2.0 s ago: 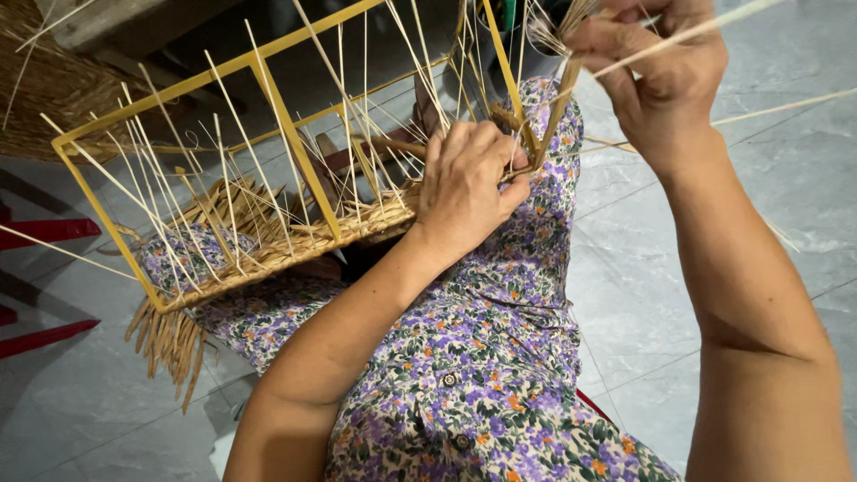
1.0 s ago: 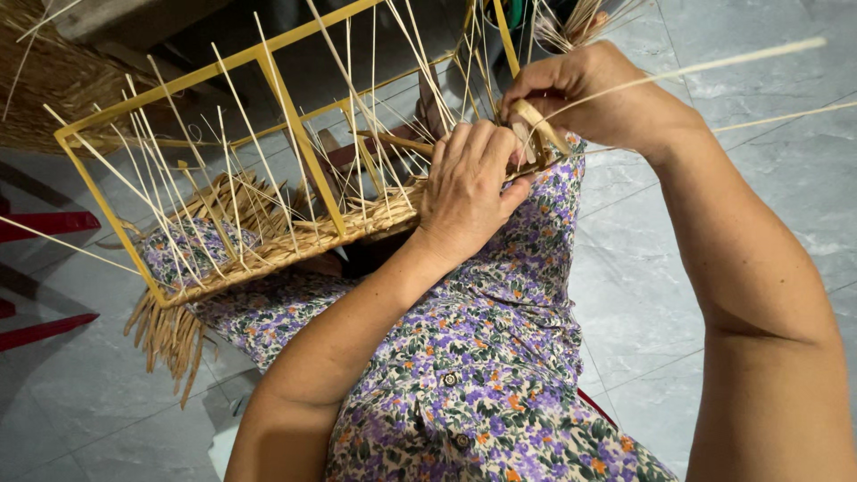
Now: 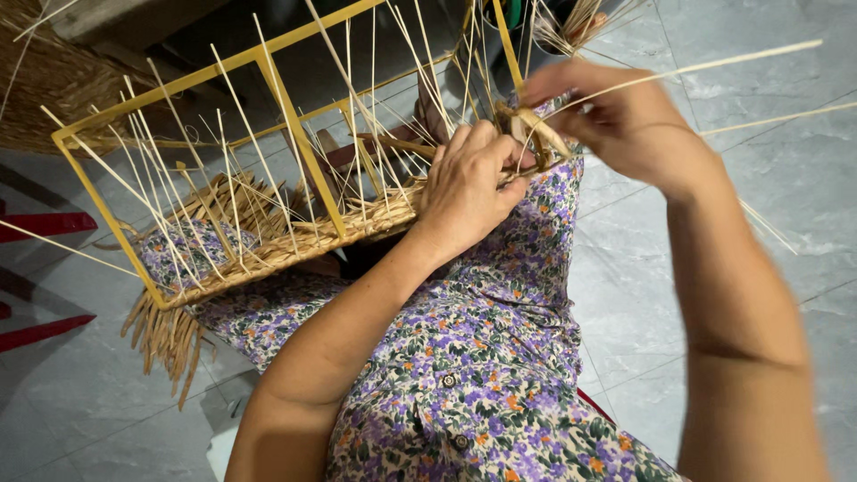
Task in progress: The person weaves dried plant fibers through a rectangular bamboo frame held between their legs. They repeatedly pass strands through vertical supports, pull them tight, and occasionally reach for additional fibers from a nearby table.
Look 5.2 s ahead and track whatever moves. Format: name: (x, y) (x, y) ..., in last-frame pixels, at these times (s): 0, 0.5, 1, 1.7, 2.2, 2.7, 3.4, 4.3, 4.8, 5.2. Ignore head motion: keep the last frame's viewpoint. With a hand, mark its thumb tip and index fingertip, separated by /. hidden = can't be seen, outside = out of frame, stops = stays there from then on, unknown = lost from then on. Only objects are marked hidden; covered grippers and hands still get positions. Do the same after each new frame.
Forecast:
flat tan dried fiber strand: (544, 130) (550, 143) (543, 185) (546, 200) (583, 179) (541, 139) (529, 98) (568, 186) (551, 191) (552, 191)
left hand: (526, 184)/(521, 165) (518, 183)/(519, 168) (516, 178)/(513, 159) (522, 175)/(513, 163) (525, 179)/(517, 167) (533, 155)/(519, 152) (529, 149)/(517, 143) (494, 171)/(509, 162) (508, 161)/(515, 154) (514, 161)/(520, 156)
right hand: (562, 126)/(543, 103) (532, 186)/(543, 180) (566, 202)/(576, 202) (552, 187)/(554, 167) (612, 181)/(601, 206) (578, 97)/(553, 110) (551, 119)/(545, 90) (574, 196)/(588, 199) (558, 192)/(569, 201) (556, 191)/(566, 199)

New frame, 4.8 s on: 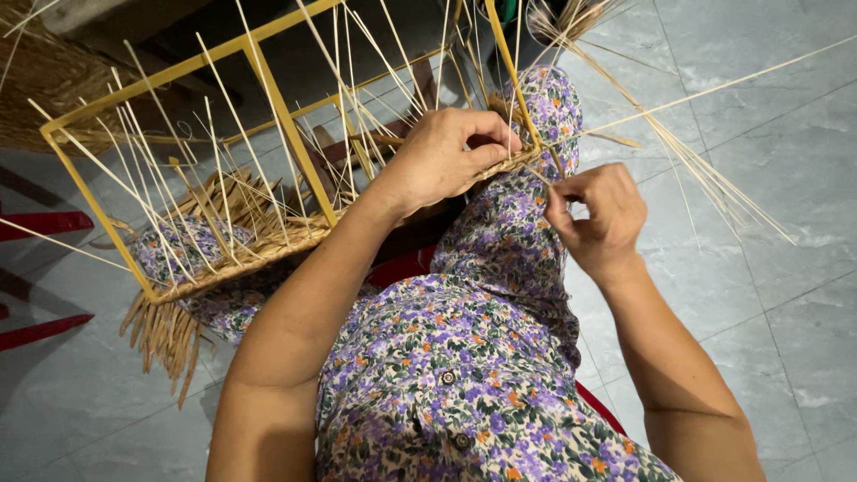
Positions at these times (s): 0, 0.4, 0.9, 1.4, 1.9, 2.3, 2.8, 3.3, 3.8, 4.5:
flat tan dried fiber strand: (546, 182) (547, 182) (551, 180) (548, 180) (545, 179) (552, 188) (545, 192) (545, 191) (548, 173) (542, 164)
left hand: (503, 153)/(510, 146) (509, 152)/(515, 147) (508, 148)/(516, 142) (511, 147)/(519, 143) (527, 176)/(513, 155) (526, 182)/(496, 161) (529, 211)/(511, 195) (508, 205)/(514, 196) (509, 147)/(512, 145) (519, 148)/(525, 139)
right hand: (554, 184)/(565, 192) (552, 183)/(562, 190) (553, 184)/(564, 189) (545, 183)/(554, 186) (545, 186)/(561, 194) (551, 203)/(568, 209) (530, 225)/(543, 227) (543, 213)/(550, 210) (560, 187)/(566, 195) (547, 177)/(548, 184)

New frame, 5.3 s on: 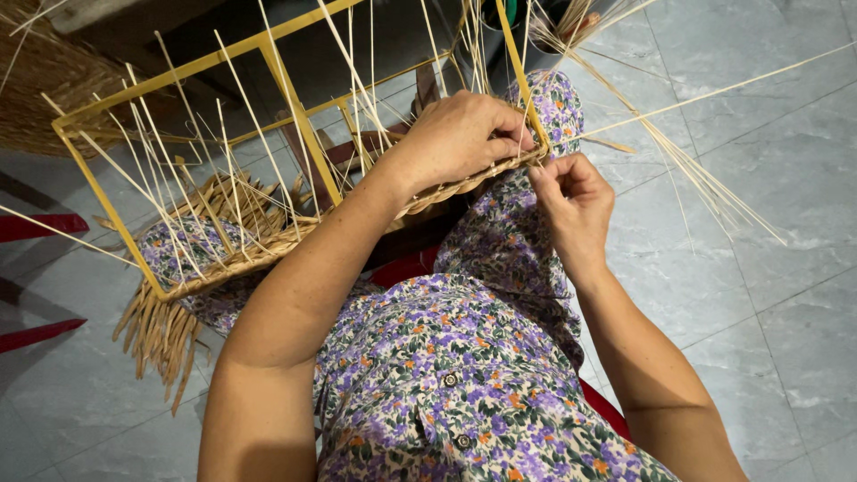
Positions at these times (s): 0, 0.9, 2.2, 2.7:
flat tan dried fiber strand: (538, 161) (487, 121) (522, 126) (504, 135)
left hand: (520, 148)/(523, 144) (430, 93)/(426, 77) (490, 203)/(493, 186) (492, 200)/(506, 171)
right hand: (536, 171)/(545, 182) (561, 152)/(558, 148) (522, 80)/(508, 75) (532, 151)/(521, 144)

